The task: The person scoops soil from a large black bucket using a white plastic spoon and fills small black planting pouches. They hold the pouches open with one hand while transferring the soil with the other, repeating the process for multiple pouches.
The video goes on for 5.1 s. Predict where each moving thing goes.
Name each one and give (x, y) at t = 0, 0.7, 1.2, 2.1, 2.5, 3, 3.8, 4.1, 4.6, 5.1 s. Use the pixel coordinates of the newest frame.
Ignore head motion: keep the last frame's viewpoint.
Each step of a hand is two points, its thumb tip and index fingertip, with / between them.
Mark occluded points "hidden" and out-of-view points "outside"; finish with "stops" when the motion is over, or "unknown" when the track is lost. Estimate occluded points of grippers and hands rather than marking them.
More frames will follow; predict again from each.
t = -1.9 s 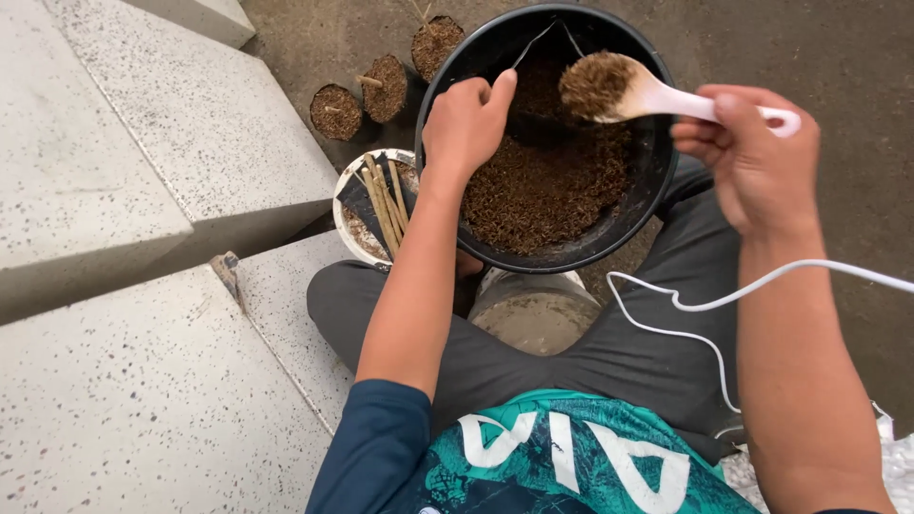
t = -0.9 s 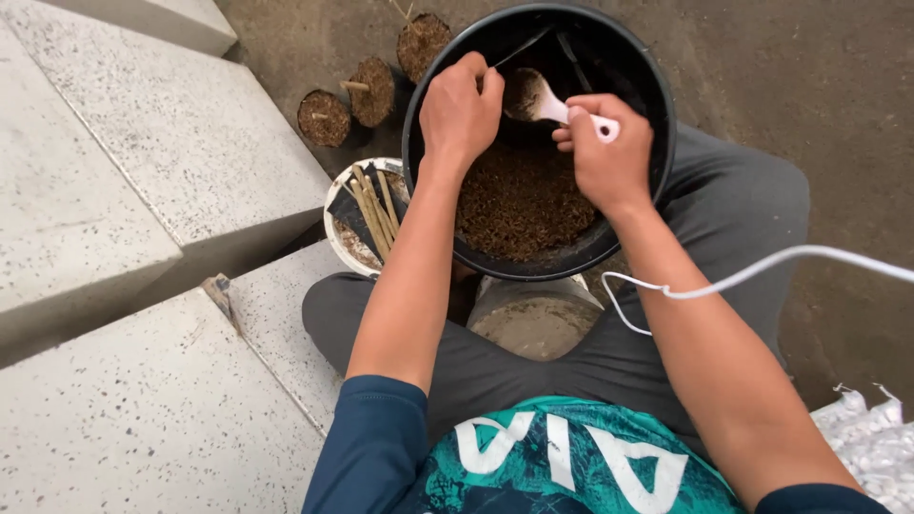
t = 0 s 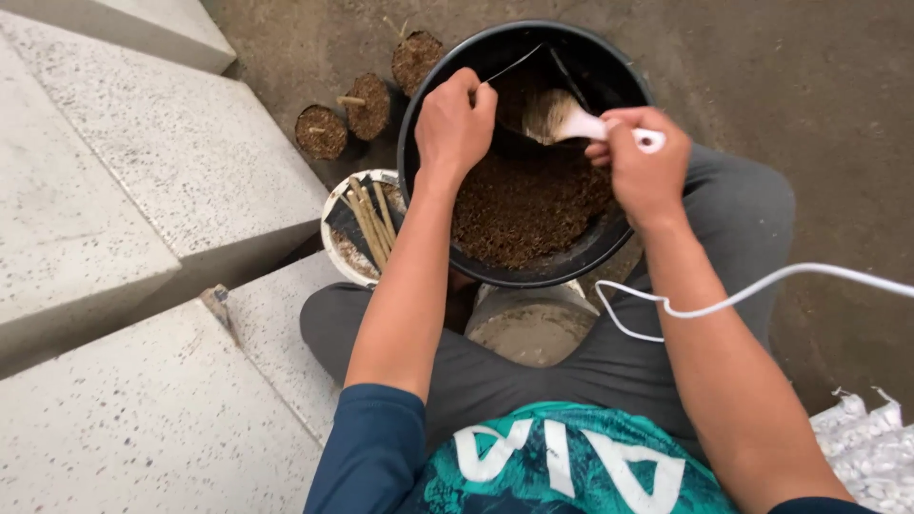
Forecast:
white plastic spoon: (590, 126) (543, 207) (535, 221) (606, 116) (579, 120) (571, 116) (555, 131) (550, 134) (548, 113) (544, 122)
left hand: (482, 86)/(473, 112) (465, 111)/(456, 139) (458, 117)/(450, 147) (514, 113)/(484, 153) (504, 140)/(483, 159) (500, 140)/(496, 163) (497, 140)/(495, 164) (492, 136)/(496, 161) stops
right hand: (614, 120)/(601, 121) (553, 217)/(548, 207) (539, 214)/(531, 215) (619, 122)/(619, 107) (586, 131)/(581, 124) (579, 136)/(571, 126) (568, 151)/(553, 142) (556, 148)/(546, 139) (566, 115)/(552, 115) (556, 124)/(546, 112)

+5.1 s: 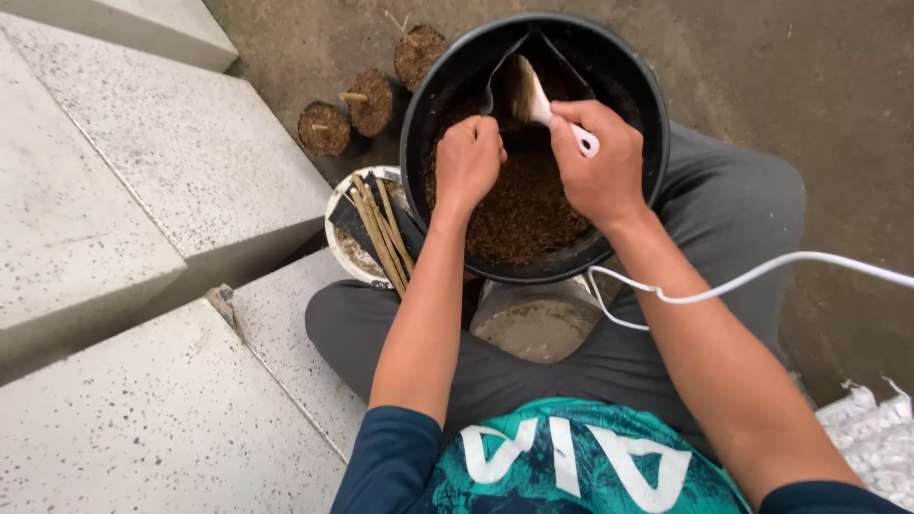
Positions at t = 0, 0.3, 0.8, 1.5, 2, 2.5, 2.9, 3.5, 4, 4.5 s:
white plastic spoon: (547, 114) (553, 106) (570, 112) (652, 162) (591, 204) (633, 185) (574, 191) (570, 201) (601, 187) (614, 99)
left hand: (487, 128)/(501, 155) (485, 127)/(499, 152) (488, 128)/(501, 157) (472, 132)/(481, 170) (451, 149)/(472, 180) (441, 150)/(452, 179) (447, 158)/(453, 186) stops
right hand: (560, 116)/(550, 104) (555, 129)/(548, 121) (575, 132)/(564, 124) (659, 180)/(657, 165) (597, 210)/(588, 200) (663, 179)/(655, 168) (584, 196)/(577, 182) (584, 199)/(576, 188) (636, 177)/(623, 174) (623, 102)/(619, 92)

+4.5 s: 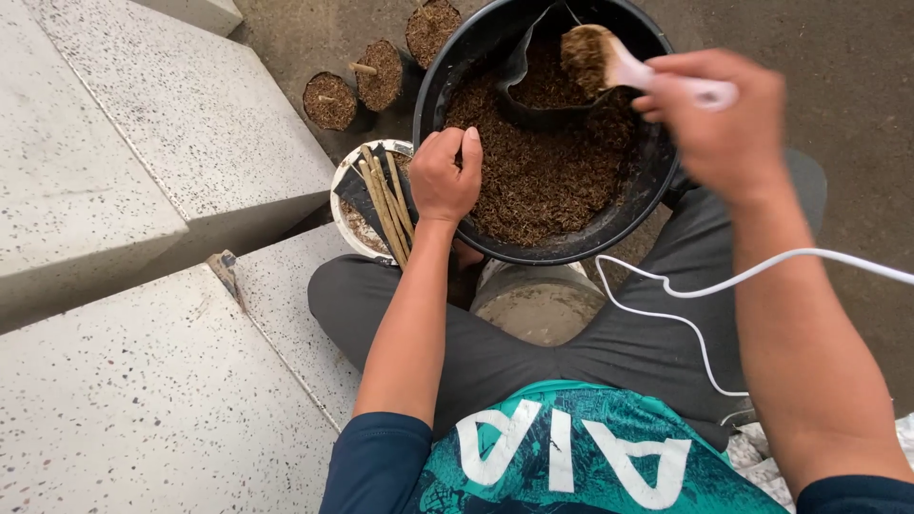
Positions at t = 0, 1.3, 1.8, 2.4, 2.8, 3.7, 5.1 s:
white plastic spoon: (643, 77) (599, 94) (594, 101) (599, 89) (594, 97) (583, 75) (606, 64)
left hand: (471, 133)/(464, 166) (480, 127)/(476, 140) (506, 65)/(498, 78) (509, 54)/(495, 77) (511, 49)/(498, 76) (506, 46)/(496, 78) (544, 114)/(544, 141)
right hand: (651, 80)/(648, 70) (609, 103)/(602, 96) (598, 108)/(592, 102) (601, 115)/(595, 102) (595, 115)/(588, 100) (599, 76)/(583, 69) (615, 49)/(622, 59)

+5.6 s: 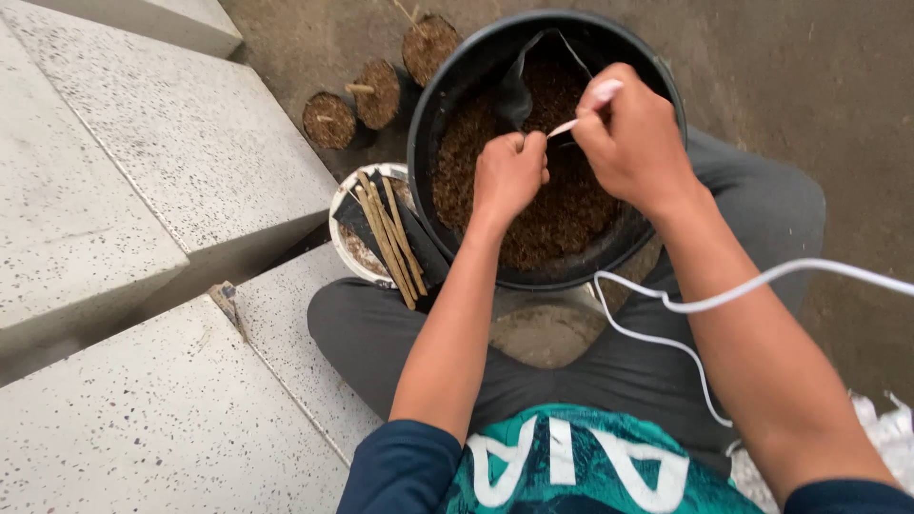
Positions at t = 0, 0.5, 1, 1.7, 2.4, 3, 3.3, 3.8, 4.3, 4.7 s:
white plastic spoon: (577, 120) (582, 128) (592, 127) (600, 112) (590, 110) (582, 91) (581, 87) (552, 93) (578, 105) (577, 101)
left hand: (540, 142)/(534, 173) (537, 147)/(540, 175) (535, 145)/(534, 174) (532, 141)/(532, 175) (530, 140)/(536, 172) (528, 140)/(526, 174) (522, 120)/(515, 123) (496, 105)/(501, 90) (502, 107)/(501, 71) (502, 107)/(501, 63)
right hand: (592, 107)/(592, 112) (600, 125)/(596, 122) (606, 133)/(601, 124) (622, 120)/(611, 112) (608, 123)/(594, 109) (601, 103)/(589, 94) (600, 92)/(587, 84) (562, 109)/(556, 97) (586, 108)/(582, 102) (591, 93)/(578, 99)

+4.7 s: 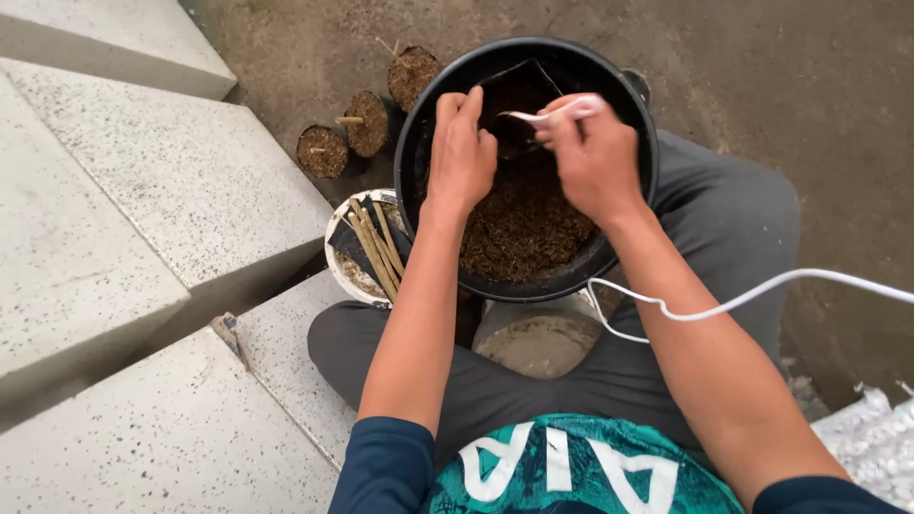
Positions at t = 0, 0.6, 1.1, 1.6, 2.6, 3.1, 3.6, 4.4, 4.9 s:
white plastic spoon: (547, 120) (560, 122) (565, 118) (571, 114) (555, 115) (556, 122) (543, 130) (585, 200) (546, 209)
left hand: (480, 128)/(477, 88) (490, 131)/(473, 82) (492, 131)/(477, 81) (495, 133)/(480, 82) (495, 131)/(479, 82) (495, 132)/(477, 82) (495, 136)/(475, 82) (420, 206)/(413, 181) (419, 209)/(423, 190)
right hand: (559, 111)/(548, 117) (576, 116)/(565, 116) (573, 125)/(569, 121) (580, 123)/(575, 115) (562, 129)/(557, 112) (567, 129)/(560, 116) (558, 136)/(547, 131) (603, 195)/(599, 183) (568, 203)/(561, 192)

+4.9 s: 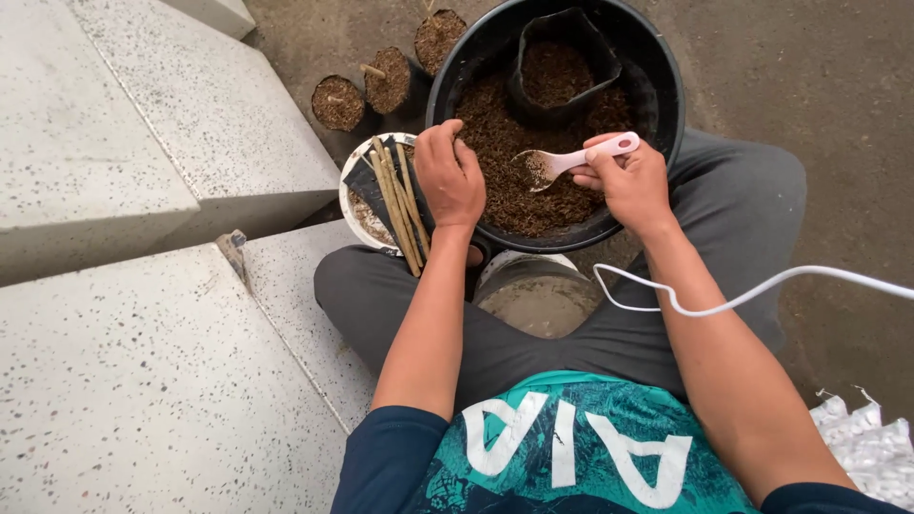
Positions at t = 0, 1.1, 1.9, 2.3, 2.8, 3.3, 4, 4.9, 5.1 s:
white plastic spoon: (571, 160) (558, 161) (598, 156) (619, 139) (663, 95) (603, 60) (599, 61) (496, 116) (488, 154)
right hand: (594, 154)/(588, 144) (580, 152)/(574, 144) (638, 144)/(627, 139) (674, 126)/(657, 125) (725, 82)/(705, 86) (612, 61)/(613, 53) (619, 56)/(614, 55) (509, 144)/(488, 133) (506, 192)/(485, 183)

